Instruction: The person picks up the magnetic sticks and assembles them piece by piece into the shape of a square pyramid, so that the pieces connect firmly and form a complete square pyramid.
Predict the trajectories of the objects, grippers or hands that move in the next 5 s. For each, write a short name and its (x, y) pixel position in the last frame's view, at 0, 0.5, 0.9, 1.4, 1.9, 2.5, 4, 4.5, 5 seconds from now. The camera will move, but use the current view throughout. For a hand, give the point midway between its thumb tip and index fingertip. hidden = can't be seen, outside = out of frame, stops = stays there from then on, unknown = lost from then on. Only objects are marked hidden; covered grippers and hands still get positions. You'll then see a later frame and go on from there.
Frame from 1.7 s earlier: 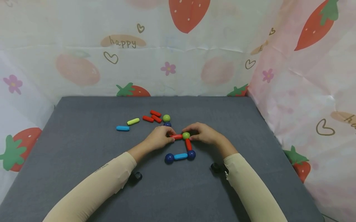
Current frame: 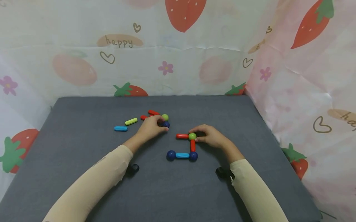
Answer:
dark blue magnetic ball: (166, 125) (167, 128) (168, 134) (172, 136) stops
yellow-green magnetic stick: (131, 121) (131, 121) (131, 121) (131, 121) (131, 121) (131, 121) (133, 121) (133, 118) (139, 121)
left hand: (166, 124) (167, 127) (168, 132) (171, 134) (170, 135) (166, 132) (135, 120) (135, 119) (141, 122)

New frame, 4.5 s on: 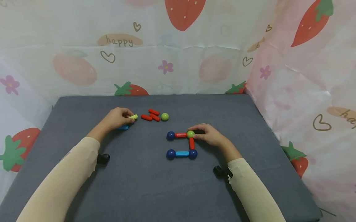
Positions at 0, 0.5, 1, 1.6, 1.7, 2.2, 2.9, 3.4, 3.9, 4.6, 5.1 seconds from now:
yellow-green magnetic stick: (133, 117) (139, 119) (150, 127) (161, 138) (162, 139) (167, 140) (170, 141) (170, 142) (169, 142) (169, 143) (164, 143)
left hand: (136, 118) (141, 121) (150, 128) (160, 139) (161, 139) (166, 140) (168, 141) (169, 141) (168, 142) (167, 148) (163, 150)

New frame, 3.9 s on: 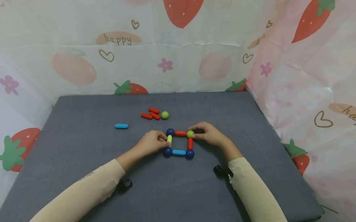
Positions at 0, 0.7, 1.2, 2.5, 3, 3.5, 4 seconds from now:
magnetic stick and ball frame: (180, 143) (179, 143) (176, 143) (158, 143) stops
dark blue magnetic ball: (170, 132) (169, 132) (165, 133) (145, 135) stops
yellow-green magnetic stick: (169, 141) (168, 141) (164, 142) (146, 145) stops
left hand: (168, 140) (167, 146) (163, 149) (146, 151) (132, 133) (124, 123) (127, 125)

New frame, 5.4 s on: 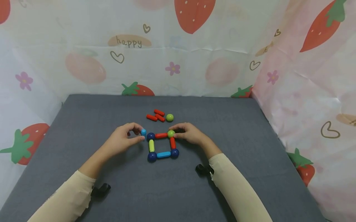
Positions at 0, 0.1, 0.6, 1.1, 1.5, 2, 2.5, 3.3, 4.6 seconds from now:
light blue magnetic stick: (144, 133) (144, 135) (150, 146) (152, 148) stops
left hand: (145, 134) (145, 136) (151, 145) (153, 148) (153, 148) (149, 138) (147, 118) (152, 117) (150, 118)

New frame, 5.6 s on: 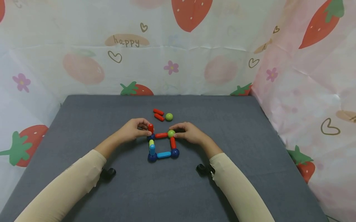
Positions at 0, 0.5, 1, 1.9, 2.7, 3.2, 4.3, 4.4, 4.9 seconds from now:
magnetic stick and ball frame: (162, 146) (163, 145) (163, 146) (162, 146) (163, 145) (164, 146) (169, 145) stops
dark blue magnetic ball: (151, 137) (151, 137) (153, 136) (153, 137) (150, 140) (150, 145) (158, 153) (159, 154) (162, 157)
yellow-green magnetic stick: (151, 143) (151, 142) (152, 142) (152, 143) (153, 148) (154, 151) (168, 154) (169, 154) (172, 155)
light blue magnetic stick: (152, 149) (152, 149) (152, 149) (151, 149) (157, 151) (160, 152) (178, 150) (179, 150) (183, 149)
red magnetic stick: (151, 128) (151, 128) (153, 128) (153, 128) (150, 132) (149, 135) (155, 145) (156, 146) (159, 149)
left hand: (152, 129) (152, 129) (153, 128) (154, 128) (151, 132) (150, 137) (156, 149) (157, 149) (159, 153)
right hand: (170, 131) (170, 131) (171, 132) (171, 133) (167, 129) (172, 129) (178, 134) stops

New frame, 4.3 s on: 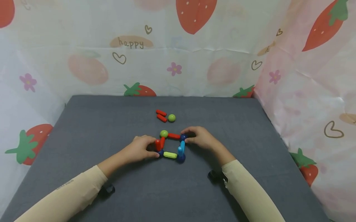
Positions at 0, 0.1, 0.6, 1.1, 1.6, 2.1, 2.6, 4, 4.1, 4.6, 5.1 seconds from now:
dark blue magnetic ball: (161, 154) (161, 154) (164, 157) (164, 159) (164, 159) (164, 159) (164, 159) (164, 159) (164, 159) (165, 160) (167, 162)
light blue magnetic stick: (180, 151) (181, 151) (185, 150) (185, 150) (185, 150) (185, 150) (185, 150) (185, 150) (185, 150) (186, 148) (187, 146)
red magnetic stick: (158, 146) (159, 146) (162, 149) (163, 151) (163, 151) (163, 151) (163, 151) (163, 151) (163, 151) (164, 152) (167, 155)
red magnetic stick: (162, 118) (162, 118) (162, 118) (162, 118) (162, 118) (162, 120) (163, 118) (163, 129) (163, 129) (162, 129) (156, 134)
left hand: (158, 149) (159, 150) (162, 153) (158, 132) (161, 115) (162, 119) (162, 118) (163, 129) (162, 130) (163, 133) (158, 137)

